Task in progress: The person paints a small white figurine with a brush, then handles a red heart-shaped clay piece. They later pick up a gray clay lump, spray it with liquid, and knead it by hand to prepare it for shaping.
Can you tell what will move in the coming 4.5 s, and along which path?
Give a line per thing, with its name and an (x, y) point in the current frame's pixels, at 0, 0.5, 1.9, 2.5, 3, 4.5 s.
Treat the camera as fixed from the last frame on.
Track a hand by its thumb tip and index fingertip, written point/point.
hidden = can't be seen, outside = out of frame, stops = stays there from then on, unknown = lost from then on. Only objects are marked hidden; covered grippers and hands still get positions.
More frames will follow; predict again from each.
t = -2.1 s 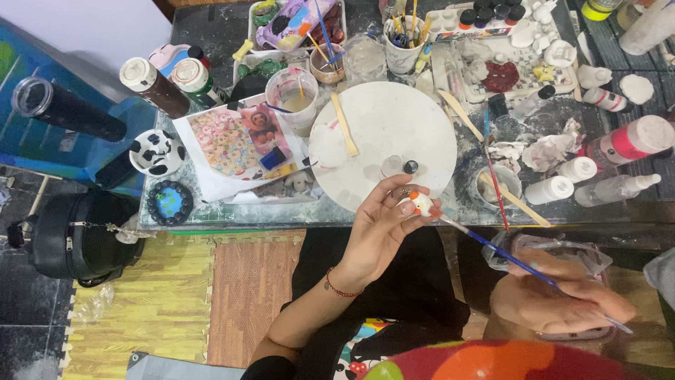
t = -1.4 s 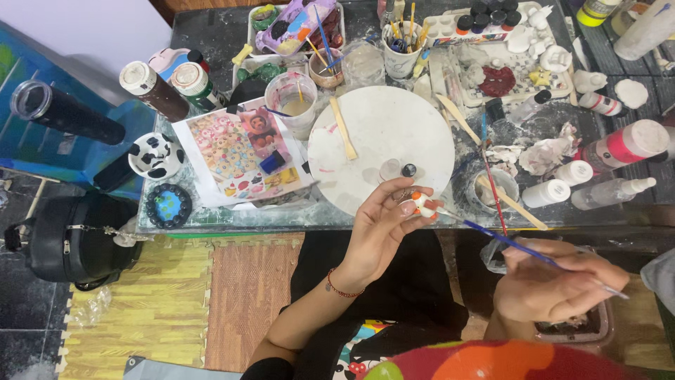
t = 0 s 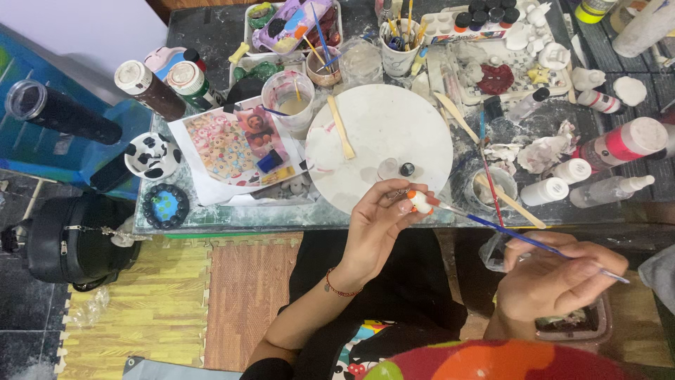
small white and orange figurine keychain: (420, 202) (420, 203) (374, 176) (331, 166) (343, 161) (385, 157)
blue-handled paintbrush: (527, 241) (522, 231) (510, 197) (371, 69) hidden hidden
left hand: (405, 204)/(409, 184) (404, 205)/(409, 186) (360, 180)/(362, 161) (321, 175)/(318, 158) (335, 170)/(327, 150) (372, 164)/(366, 140)
right hand: (593, 259)/(567, 248) (590, 246)/(564, 238) (574, 194)/(543, 201) (391, 59)/(395, 59) (406, 119)/(406, 99) (396, 186)/(420, 142)

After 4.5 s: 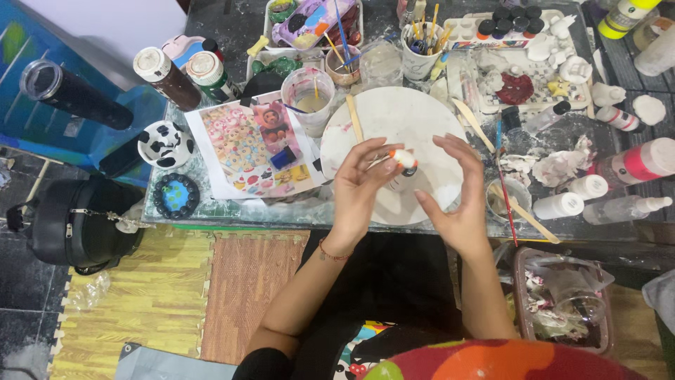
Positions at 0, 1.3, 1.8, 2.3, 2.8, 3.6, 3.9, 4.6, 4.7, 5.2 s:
small white and orange figurine keychain: (404, 159) (498, 175) (504, 117) hidden hidden hidden hidden hidden hidden hidden
left hand: (391, 166)/(385, 141) (462, 175)/(476, 139) (471, 75)/(456, 71) outside/(435, 5) (433, 25)/(433, 21) (483, 15)/(485, 18) outside/(494, 0) outside outside outside
right hand: (414, 189)/(443, 147) (494, 182)/(513, 170) (502, 132)/(513, 117) (505, 177)/(528, 154) (507, 189)/(522, 172) (520, 196)/(526, 184) (520, 201)/(526, 187) (513, 206)/(520, 189) stops

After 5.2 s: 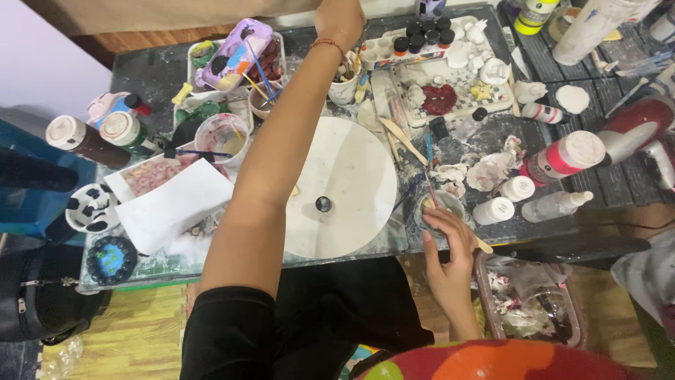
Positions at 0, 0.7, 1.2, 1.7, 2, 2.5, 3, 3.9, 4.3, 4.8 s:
small clear bottle with black cap: (324, 207) (324, 207) (324, 207) (324, 207) (324, 207) (324, 207) (324, 207) (342, 212) (398, 207) (458, 139)
left hand: (357, 11)/(352, 14) (326, 26)/(330, 30) (334, 39)/(337, 37) (335, 40)/(328, 46) (340, 47)/(335, 46) (334, 56)/(336, 54) unknown
right hand: (425, 234)/(427, 218) (418, 242)/(421, 224) (415, 243)/(416, 224) (415, 242)/(417, 224) (415, 240)/(415, 224) (412, 243)/(411, 227) (389, 235)/(388, 219) (334, 221)/(331, 200) (397, 220)/(406, 191) (463, 131)/(492, 127)

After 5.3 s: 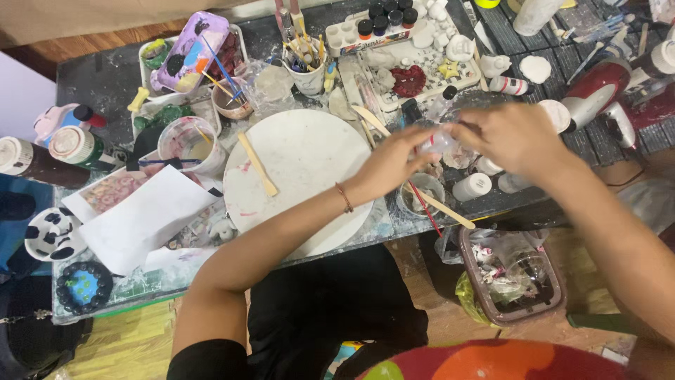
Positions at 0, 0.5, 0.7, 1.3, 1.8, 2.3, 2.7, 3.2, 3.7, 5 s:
small clear bottle with black cap: (441, 140) (435, 140) (434, 150) (446, 125) (451, 122) (458, 117) hidden hidden hidden hidden
red heart-shaped clay dish: (408, 80) (408, 80) (408, 80) (408, 80) (418, 79) (440, 58) (445, 88) (419, 108) (403, 119) (406, 147)
left hand: (436, 160)/(439, 133) (432, 158)/(433, 131) (430, 164)/(439, 146) (405, 115)/(422, 78) (429, 95)/(417, 60) (446, 81)/(442, 30) (453, 127)/(461, 58) (413, 155)/(365, 70) (399, 169)/(370, 84) (373, 150)/(376, 111)
right hand: (452, 133)/(469, 130) (448, 123)/(453, 118) (437, 140)/(457, 133) (442, 118)/(467, 117) (436, 119)/(465, 115) (447, 117)/(474, 106) (480, 99)/(470, 92) (461, 115)/(449, 108) (445, 120)/(425, 128) (441, 152)/(433, 136)

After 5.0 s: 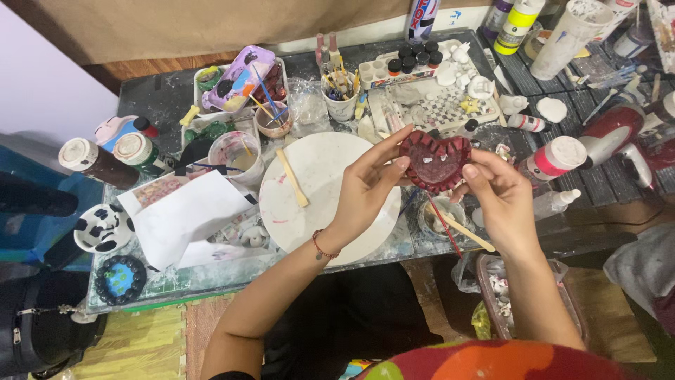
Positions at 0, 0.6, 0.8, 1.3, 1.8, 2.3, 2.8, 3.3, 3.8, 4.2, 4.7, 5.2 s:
red heart-shaped clay dish: (435, 161) (429, 161) (430, 158) (452, 167) (462, 175) (465, 169) (448, 213) (401, 201) (406, 222) (400, 237) (401, 234) (349, 205)
left hand: (404, 162)/(409, 128) (400, 160)/(406, 129) (408, 169)/(408, 128) (419, 158)/(430, 134) (435, 180)/(445, 143) (436, 180)/(439, 141) (409, 206)/(422, 174) (373, 210)/(376, 173) (368, 237)/(380, 225) (367, 261)/(384, 265) (365, 255)/(365, 243) (326, 216)/(333, 197)
right hand: (466, 169)/(458, 155) (435, 196)/(462, 134) (438, 192)/(467, 138) (453, 204)/(487, 144) (463, 207)/(500, 157) (484, 192)/(469, 174) (448, 253)/(490, 192) (414, 238)/(436, 178) (432, 218)/(439, 193) (438, 224)/(431, 216) (420, 220)/(419, 198) (374, 206)/(373, 182)

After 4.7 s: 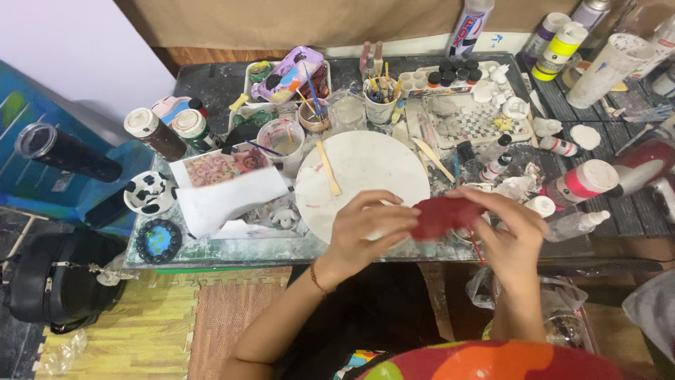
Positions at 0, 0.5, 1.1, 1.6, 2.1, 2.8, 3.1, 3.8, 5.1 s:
red heart-shaped clay dish: (445, 216) (389, 193) (390, 192) (406, 198) (435, 206) (454, 208) (470, 195) (457, 197) (478, 122)
left hand: (407, 233)/(412, 219) (365, 200)/(371, 185) (364, 204)/(370, 187) (380, 208)/(387, 189) (405, 214)/(412, 194) (434, 222)/(436, 203) (442, 213)/(446, 194) (437, 199)/(437, 190) (464, 111)/(455, 107)
right hand: (460, 210)/(464, 188) (412, 197)/(413, 175) (409, 200)/(417, 175) (414, 225)/(435, 182) (441, 234)/(468, 194) (438, 242)/(487, 188) (452, 219)/(500, 175) (438, 214)/(492, 178) (471, 140)/(492, 129)

